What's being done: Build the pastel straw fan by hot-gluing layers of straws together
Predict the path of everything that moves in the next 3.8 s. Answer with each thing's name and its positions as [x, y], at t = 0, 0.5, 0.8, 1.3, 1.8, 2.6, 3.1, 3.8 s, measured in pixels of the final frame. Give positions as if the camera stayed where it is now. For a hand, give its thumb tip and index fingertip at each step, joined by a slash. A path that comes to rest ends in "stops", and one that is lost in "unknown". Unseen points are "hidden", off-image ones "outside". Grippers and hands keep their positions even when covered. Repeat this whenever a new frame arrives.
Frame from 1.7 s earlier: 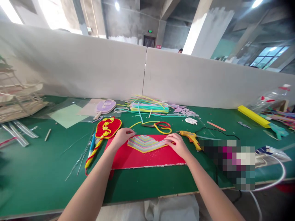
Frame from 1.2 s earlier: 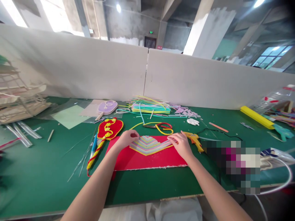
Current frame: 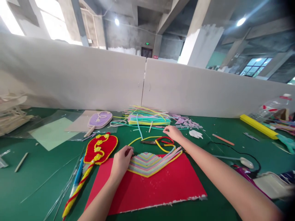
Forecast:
light blue fuzzy straw: hidden hidden hidden hidden [149, 103] [174, 184] [173, 192] [172, 194]
left hand: [133, 150]/[133, 152] [132, 150]/[133, 153] [133, 151]/[134, 153] [132, 151]/[134, 153] [132, 150]/[134, 152] [148, 199]/[153, 204] [142, 200]/[150, 203] [148, 198]/[150, 203]
right hand: [162, 130]/[162, 128] [147, 122]/[147, 118] [150, 122]/[149, 121] [150, 117]/[151, 114] [153, 102]/[152, 103] [173, 197]/[168, 193] [165, 197]/[161, 198] [162, 193]/[161, 197]

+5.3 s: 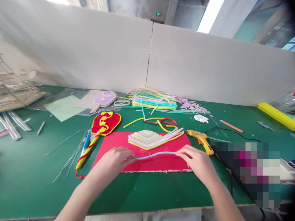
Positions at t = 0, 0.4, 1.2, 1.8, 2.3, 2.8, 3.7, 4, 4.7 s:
light blue fuzzy straw: [159, 153] [162, 152] [165, 157] [166, 160] [163, 155] [161, 155] stops
left hand: [134, 158]/[134, 161] [139, 154]/[137, 160] [145, 162]/[145, 166] [137, 160]/[138, 167] [141, 164]/[141, 147] [143, 168]/[139, 149] [145, 167]/[139, 148] [146, 167]/[140, 148] [146, 163]/[142, 147]
right hand: [179, 152]/[179, 157] [170, 158]/[166, 148] [158, 160]/[152, 160] [160, 161]/[156, 162] [156, 154]/[154, 156] [156, 154]/[154, 157] [155, 152]/[154, 154] stops

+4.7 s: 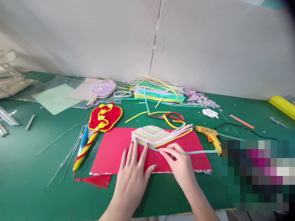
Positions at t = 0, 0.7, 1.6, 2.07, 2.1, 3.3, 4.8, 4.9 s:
light blue fuzzy straw: [169, 152] [170, 152] [170, 152] [170, 153] [170, 153] [167, 152] [165, 145] [165, 145]

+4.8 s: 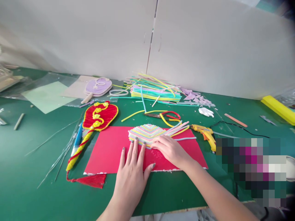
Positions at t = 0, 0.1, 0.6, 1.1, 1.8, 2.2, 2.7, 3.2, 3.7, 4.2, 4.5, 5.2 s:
light blue fuzzy straw: [161, 144] [161, 144] [162, 144] [164, 141] [169, 145] [167, 157] stops
yellow hot glue gun: [206, 133] [206, 133] [206, 133] [206, 133] [210, 131] [227, 130] [185, 143] [184, 141] [185, 143] [186, 143] [186, 144] [189, 152]
right hand: [155, 147]/[151, 148] [157, 147]/[154, 147] [172, 141]/[167, 142] [198, 135]/[195, 133] [211, 132]/[211, 134] [222, 137]/[225, 134] [182, 152]/[185, 146] [182, 149]/[185, 146] [182, 149]/[184, 145] [178, 148]/[184, 144] [173, 148]/[185, 145] [181, 159]/[192, 154]

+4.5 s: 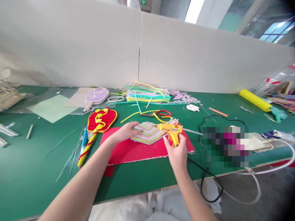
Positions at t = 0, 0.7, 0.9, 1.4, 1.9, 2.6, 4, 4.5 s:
yellow hot glue gun: [173, 130] [176, 137] [175, 139] [175, 138] [175, 138] [177, 138] [183, 137] [184, 136]
right hand: [166, 137]/[176, 135] [173, 146]/[181, 141] [173, 148]/[180, 143] [175, 148]/[179, 144] [176, 148]/[179, 143] [178, 148]/[181, 144] [183, 147]/[186, 143] [184, 146]/[187, 143]

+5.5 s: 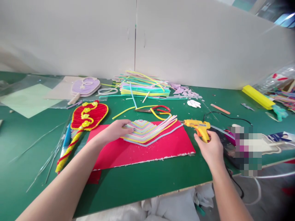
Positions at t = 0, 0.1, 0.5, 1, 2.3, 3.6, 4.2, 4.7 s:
yellow hot glue gun: [200, 127] [193, 130] [184, 133] [184, 133] [195, 130] [175, 109] stops
left hand: [137, 131]/[133, 130] [137, 131]/[135, 131] [136, 131]/[135, 130] [136, 132]/[135, 130] [136, 131]/[135, 130] [135, 131]/[132, 131] [133, 127]/[132, 128] [133, 142]/[133, 143]
right hand: [195, 134]/[202, 132] [190, 139]/[197, 135] [186, 142]/[188, 138] [185, 142]/[188, 139] [190, 137]/[197, 133] [176, 113]/[177, 106] [170, 131]/[169, 129] [165, 132]/[165, 137]

